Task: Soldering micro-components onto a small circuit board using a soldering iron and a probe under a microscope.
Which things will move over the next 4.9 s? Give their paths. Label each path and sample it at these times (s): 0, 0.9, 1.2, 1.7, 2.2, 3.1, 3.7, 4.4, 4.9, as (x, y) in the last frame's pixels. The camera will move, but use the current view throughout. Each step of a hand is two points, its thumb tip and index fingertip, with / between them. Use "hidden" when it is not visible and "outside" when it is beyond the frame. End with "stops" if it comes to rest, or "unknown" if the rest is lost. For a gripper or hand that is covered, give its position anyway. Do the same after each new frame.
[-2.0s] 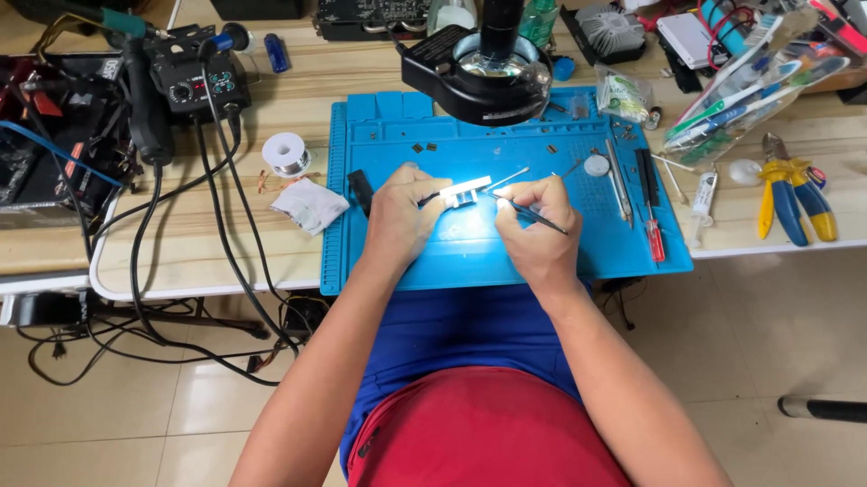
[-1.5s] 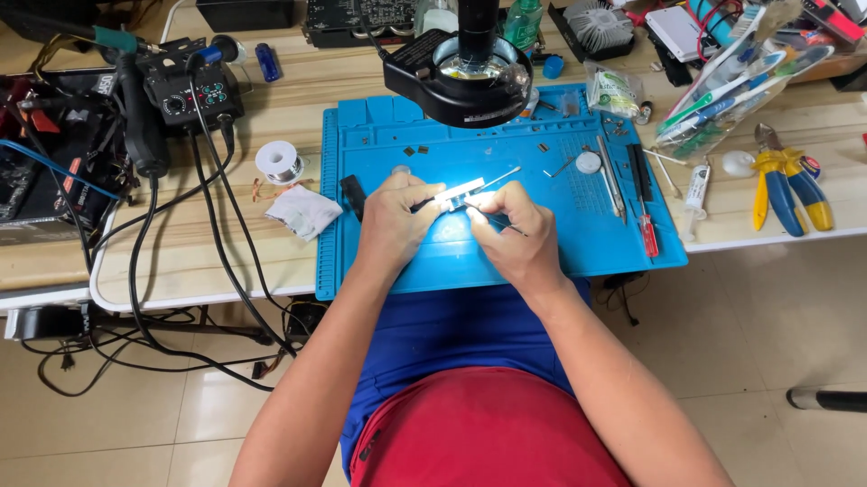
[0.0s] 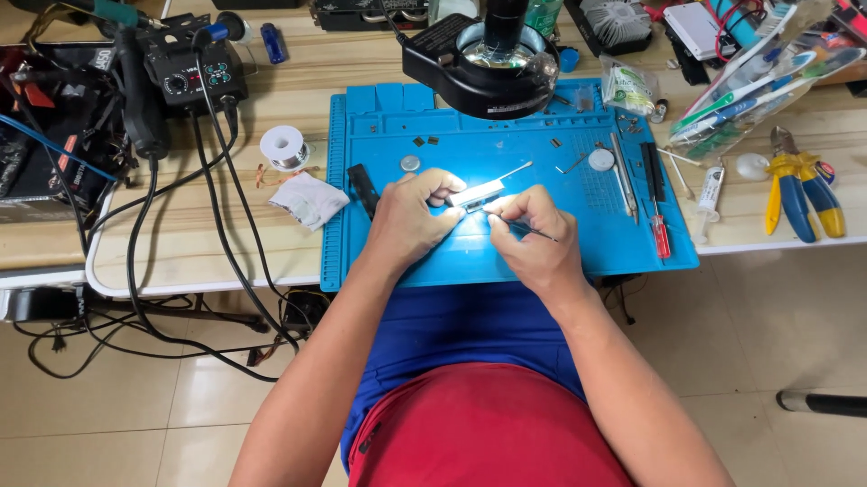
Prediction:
black tweezers: (522, 226) (515, 227) (514, 228) (530, 213) (525, 216) (525, 216) (525, 215) (536, 212) (539, 197)
right hand: (492, 217)/(507, 221) (494, 216)/(506, 221) (494, 216)/(506, 222) (504, 203)/(520, 203) (498, 203)/(511, 205) (497, 202)/(511, 205) (497, 201)/(509, 203) (508, 209)/(527, 206) (514, 203)/(520, 198)

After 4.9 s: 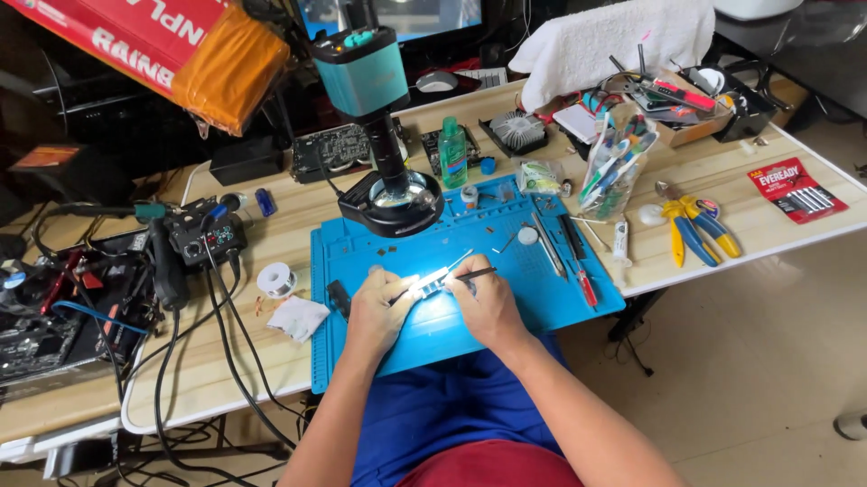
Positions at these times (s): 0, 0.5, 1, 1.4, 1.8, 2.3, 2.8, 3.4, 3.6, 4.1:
black tweezers: (473, 273) (461, 292) (452, 299) (454, 299) (451, 298) (448, 293) stops
right hand: (454, 282)/(459, 277) (447, 294)/(454, 293) (441, 299)/(449, 298) (444, 296)/(450, 301) (441, 295)/(446, 297) (432, 295)/(438, 288) stops

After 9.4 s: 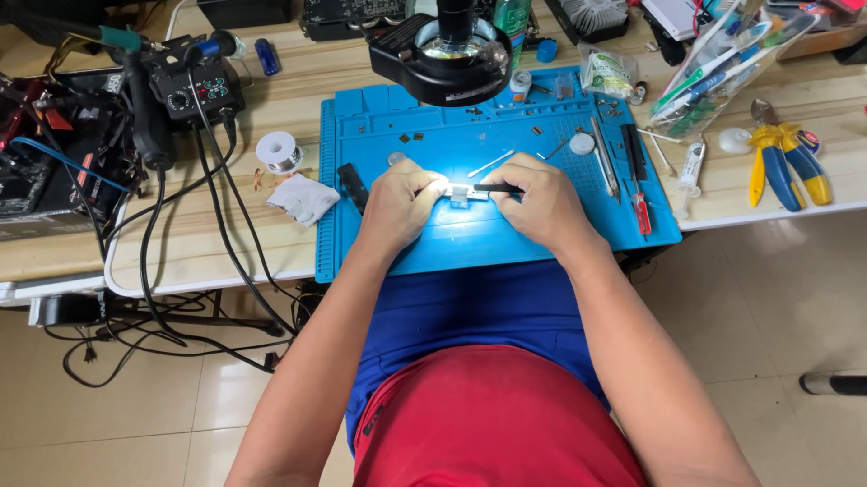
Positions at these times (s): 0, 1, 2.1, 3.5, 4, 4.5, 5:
left hand: (443, 184)/(449, 184) (440, 187)/(446, 185) (448, 24)/outside (471, 14)/outside (470, 17)/outside (472, 15)/outside (471, 27)/outside
right hand: (498, 191)/(489, 189) (494, 203)/(486, 191) (494, 204)/(489, 197) (495, 203)/(499, 204) (495, 203)/(499, 204) (494, 202)/(494, 201) (495, 201)/(502, 204)

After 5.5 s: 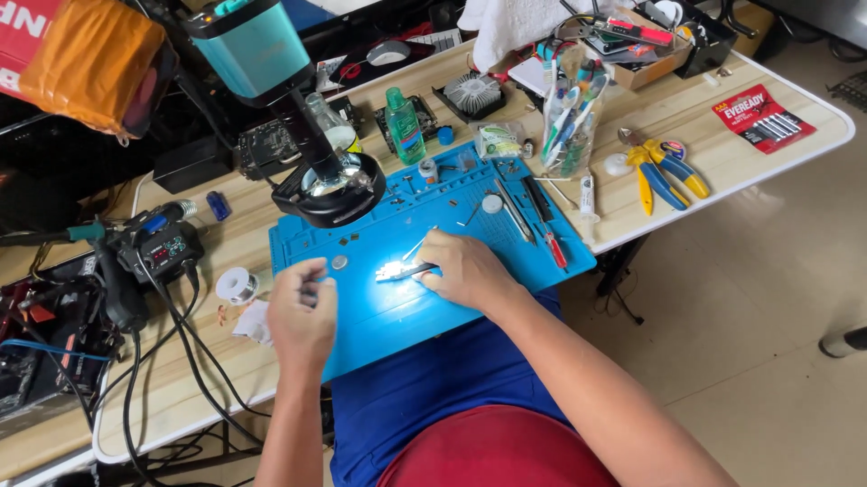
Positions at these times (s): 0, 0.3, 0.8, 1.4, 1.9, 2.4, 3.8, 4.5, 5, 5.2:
black tweezers: (419, 269) (416, 271) (417, 272) (417, 272) (419, 271) (420, 273) (418, 266) (418, 247) stops
left hand: (326, 286)/(322, 264) (357, 302)/(359, 252) (368, 300)/(366, 259) (373, 295)/(372, 263) (376, 283)/(380, 269) (373, 286)/(371, 275) (376, 286)/(373, 278) (371, 279)/(371, 273) stops
right hand: (423, 274)/(428, 273) (423, 276)/(428, 275) (423, 277)/(427, 276) (423, 277)/(427, 276) (422, 277)/(426, 275) (414, 269)/(405, 265) (412, 266)/(403, 263) (426, 254)/(412, 234) (409, 260)/(404, 252) (417, 257)/(408, 247)

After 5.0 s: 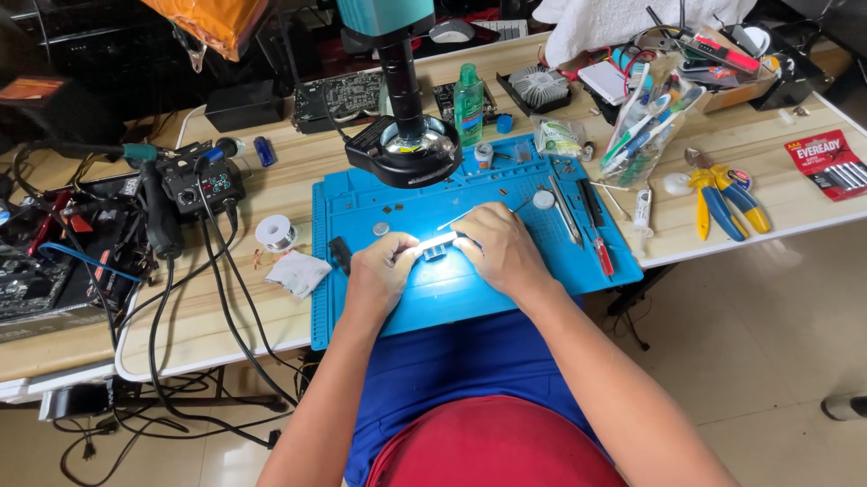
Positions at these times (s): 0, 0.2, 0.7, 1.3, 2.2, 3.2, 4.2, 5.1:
left hand: (414, 252)/(418, 245) (414, 252)/(418, 244) (419, 257)/(419, 249) (426, 266)/(423, 258) (357, 170)/(344, 169) (419, 107)/(392, 96) (411, 111)/(386, 85) (419, 277)/(410, 264)
right hand: (458, 239)/(452, 230) (465, 237)/(457, 226) (481, 228)/(481, 224) (458, 250)/(460, 241) (466, 256)/(465, 251) stops

